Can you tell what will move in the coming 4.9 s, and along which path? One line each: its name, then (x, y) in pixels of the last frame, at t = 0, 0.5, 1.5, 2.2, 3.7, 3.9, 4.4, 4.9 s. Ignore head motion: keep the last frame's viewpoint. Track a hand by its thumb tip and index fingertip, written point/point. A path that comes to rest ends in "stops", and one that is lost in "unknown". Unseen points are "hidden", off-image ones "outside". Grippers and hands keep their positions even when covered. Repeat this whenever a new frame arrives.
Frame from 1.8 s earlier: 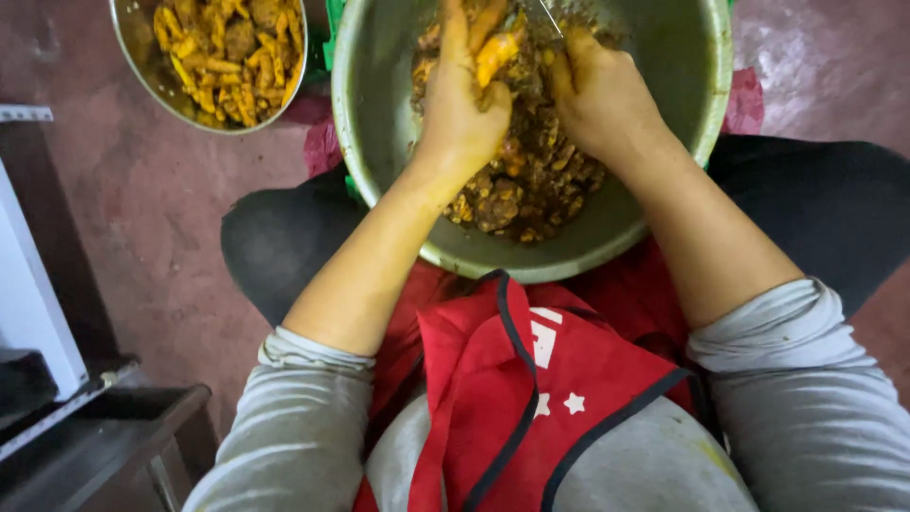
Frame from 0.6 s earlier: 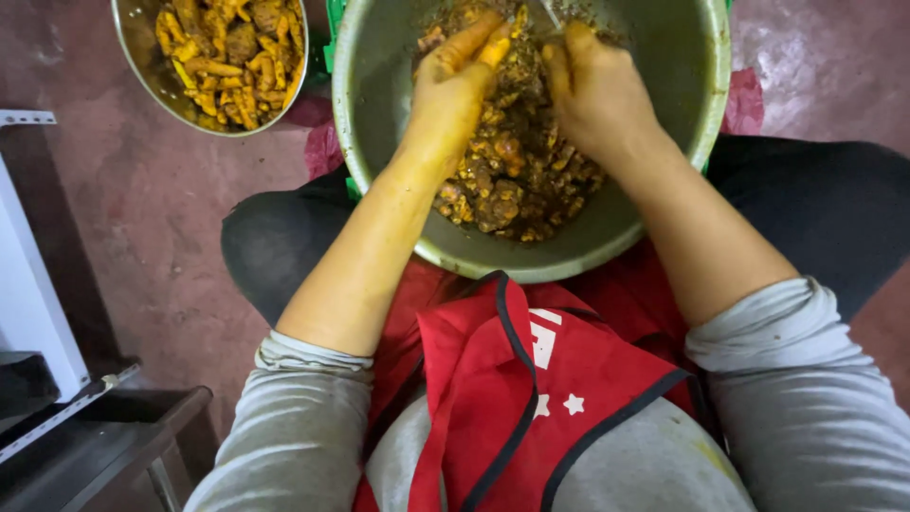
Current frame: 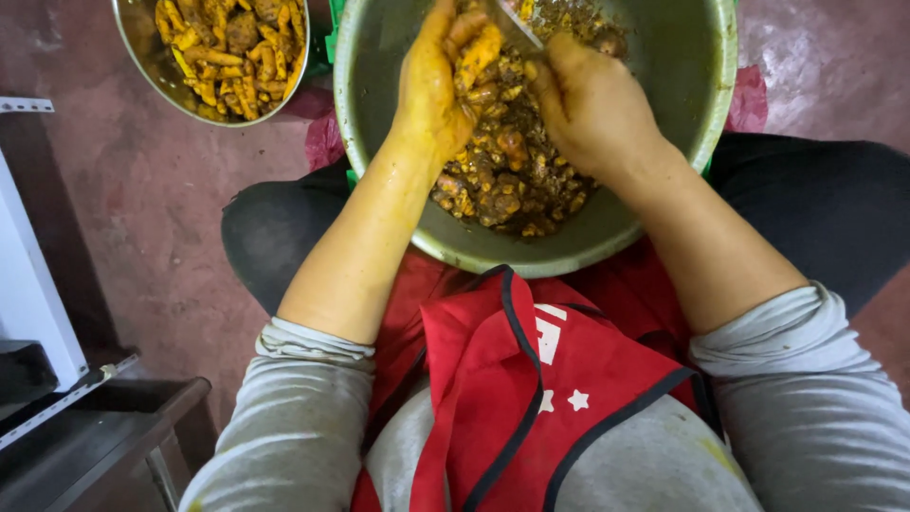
small steel knife: (526, 34) (510, 52) (476, 94) (479, 99) (556, 44) (561, 42) (545, 50) (549, 44)
orange turmeric root: (481, 51) (472, 58) (466, 45) (462, 46) hidden hidden hidden hidden
left hand: outside/(485, 21) outside/(500, 13) (377, 2)/(483, 8) outside (458, 92)/(487, 52) (480, 109)/(505, 101) (471, 8)/(483, 27) (517, 30)/(526, 22)
right hand: (532, 70)/(555, 76) (522, 85)/(541, 89) (489, 132)/(515, 132) (495, 142)/(515, 142) (562, 79)/(587, 81) (565, 79)/(588, 81) (550, 89)/(576, 90) (523, 69)/(546, 64)

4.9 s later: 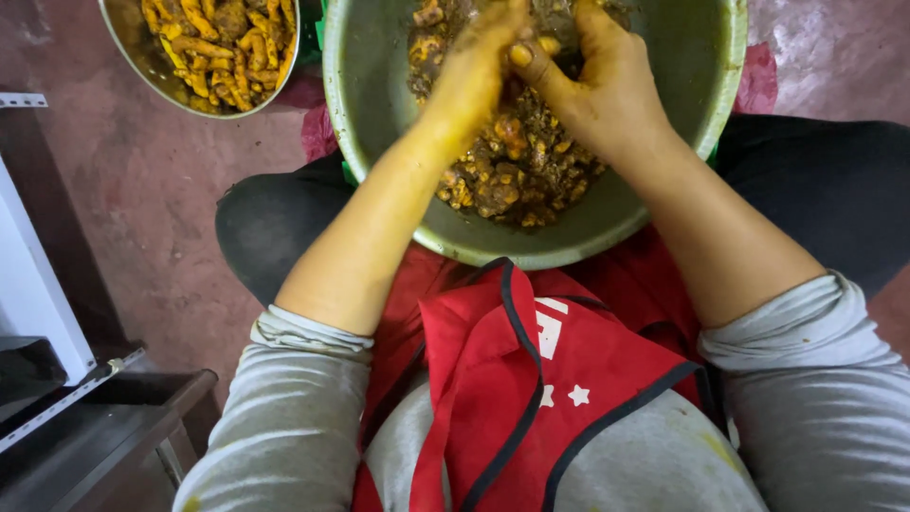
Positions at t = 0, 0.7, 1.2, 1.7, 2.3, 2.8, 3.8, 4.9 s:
small steel knife: (548, 20) (554, 10) (483, 79) (504, 44) (501, 47) (500, 49) (471, 84) (469, 81)
brown and orange turmeric root: (469, 28) (472, 35) (464, 30) (455, 42) (446, 41) (453, 36) (464, 29) (450, 42)
left hand: (515, 6)/outside outside/(496, 1) outside/(484, 6) outside/(459, 7) outside outside outside outside/(448, 22)
right hand: (521, 48)/(545, 42) (528, 53)/(554, 34) (499, 109)/(524, 109) (518, 93)/(530, 77) (508, 90)/(532, 92) (505, 84)/(521, 74) (487, 112)/(507, 105) (493, 110)/(505, 92)

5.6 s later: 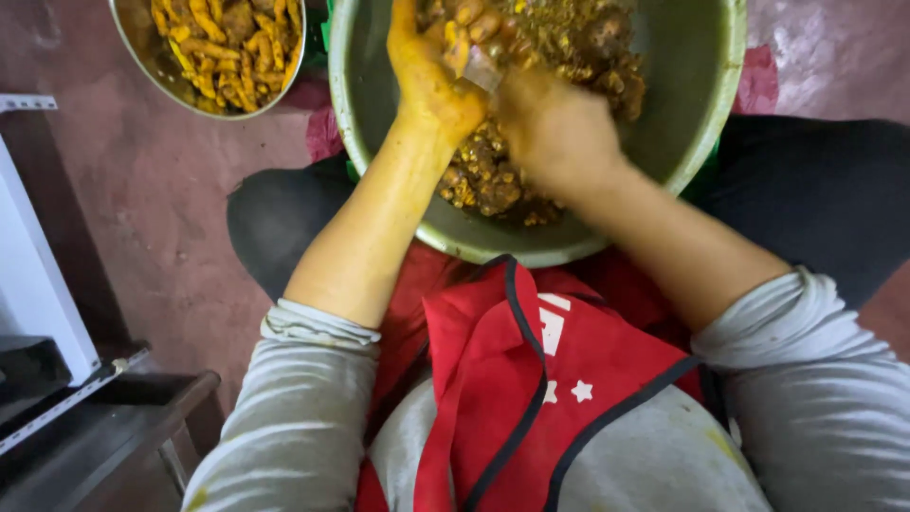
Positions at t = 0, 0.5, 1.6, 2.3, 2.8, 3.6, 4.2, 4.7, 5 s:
small steel knife: (483, 71) (496, 50) (533, 23) (533, 21) (529, 31) (514, 28) (505, 37) (478, 80) (503, 37)
brown and orange turmeric root: (456, 44) (472, 65) (482, 52) (494, 63) (517, 67) (492, 63) (478, 62) (462, 49) (470, 55)
left hand: outside/(446, 20) outside/(479, 20) (461, 16)/(476, 51) outside/(488, 47) (495, 14)/(514, 45) (456, 2)/(482, 61) (469, 7)/(469, 39) (461, 4)/(464, 41) outside/(472, 35)
right hand: (497, 108)/(510, 89) (507, 80)/(529, 77) (532, 51)/(551, 66) (526, 50)/(546, 70) (536, 58)/(546, 65) (523, 67)/(540, 73) (515, 74)/(533, 67) (497, 110)/(515, 103) (509, 79)/(529, 76)

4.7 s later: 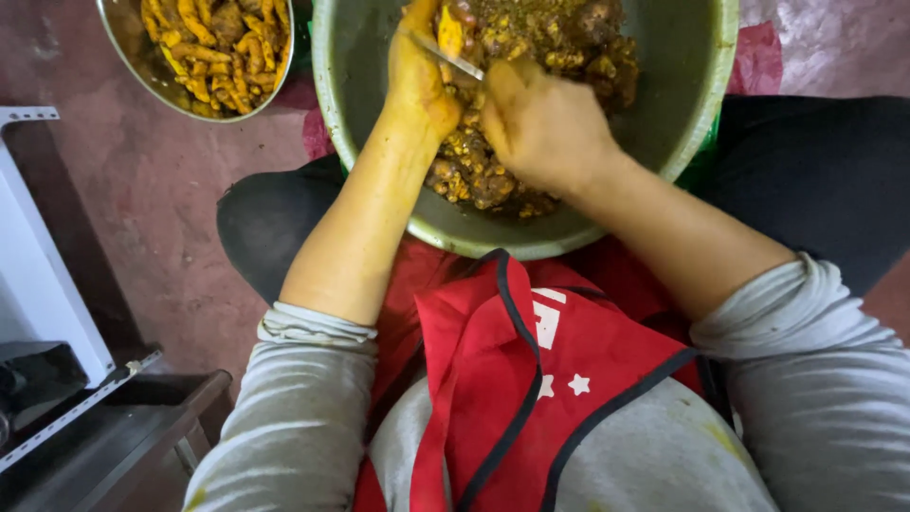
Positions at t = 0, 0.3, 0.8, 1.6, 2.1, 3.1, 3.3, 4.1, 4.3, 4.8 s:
small steel knife: (466, 68) (490, 23) (464, 81) (452, 79) (486, 32) (478, 69) (484, 58) (508, 17) (489, 23) (491, 28)
brown and orange turmeric root: (449, 37) (459, 43) (445, 43) (445, 35) (474, 54) (473, 45) (477, 41) (470, 31) (470, 39) (475, 37)
left hand: outside/(451, 29) outside/(459, 22) outside/(452, 19) outside/(441, 5) outside/(478, 10) outside/(482, 19) outside/(479, 22) (466, 4)/(470, 1) (482, 10)/(478, 2) (489, 14)/(485, 7)
right hand: (488, 99)/(506, 91) (498, 66)/(518, 62) (487, 106)/(503, 97) (477, 106)/(493, 96) (471, 86)/(514, 51) (477, 88)/(514, 69) (470, 92)/(511, 60) (506, 46)/(509, 8) (498, 46)/(495, 11) (506, 51)/(522, 21)

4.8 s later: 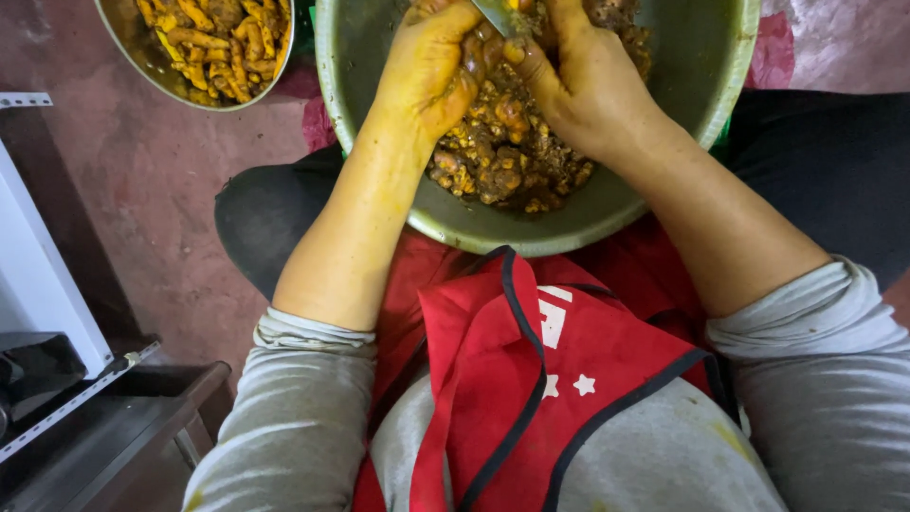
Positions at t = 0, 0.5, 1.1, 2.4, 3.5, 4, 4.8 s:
small steel knife: (500, 20) (516, 8) (505, 16) hidden hidden hidden hidden
brown and orange turmeric root: (483, 30) (498, 19) (489, 25) (508, 11) (510, 20) (509, 12) (509, 29)
left hand: (498, 6)/outside (498, 2)/outside (490, 2)/outside (514, 9)/outside (507, 7)/(502, 1) (515, 10)/outside (507, 8)/outside
right hand: (516, 44)/(533, 13) (531, 25)/(545, 33) (521, 39)/(526, 7) (533, 11)/(545, 28) (540, 7)/(552, 28) unknown

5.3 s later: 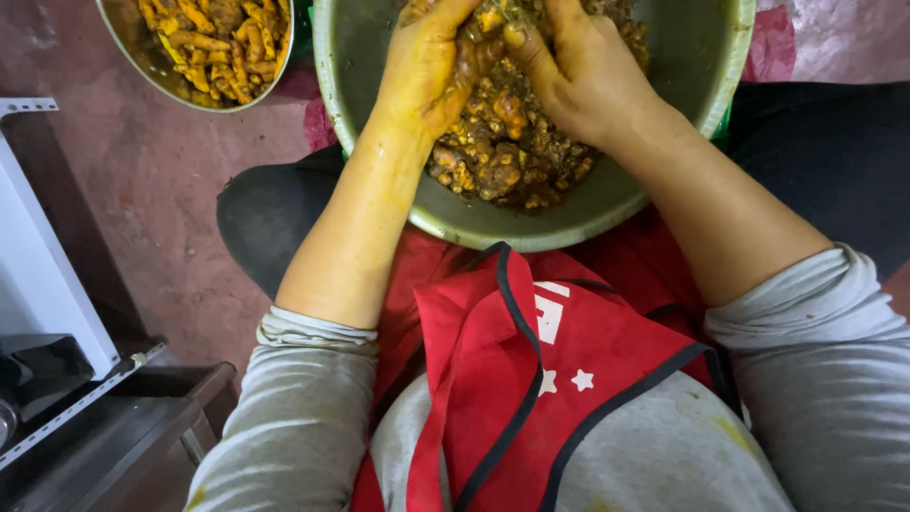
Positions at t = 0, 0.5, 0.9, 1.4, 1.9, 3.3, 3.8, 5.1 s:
small steel knife: hidden hidden hidden (491, 27) (476, 55) (482, 51) (499, 18) (493, 31)
brown and orange turmeric root: (488, 20) (474, 12) (472, 25) (461, 37) (462, 31) (459, 42) (461, 25) (481, 23)
left hand: outside outside outside outside outside/(479, 7) outside outside outside
right hand: (515, 32)/(527, 6) outside/(561, 16) (539, 42)/(545, 22) (512, 69)/(526, 52) (498, 86)/(517, 73) (498, 87)/(516, 70) (482, 70)/(522, 18) (488, 73)/(528, 49)

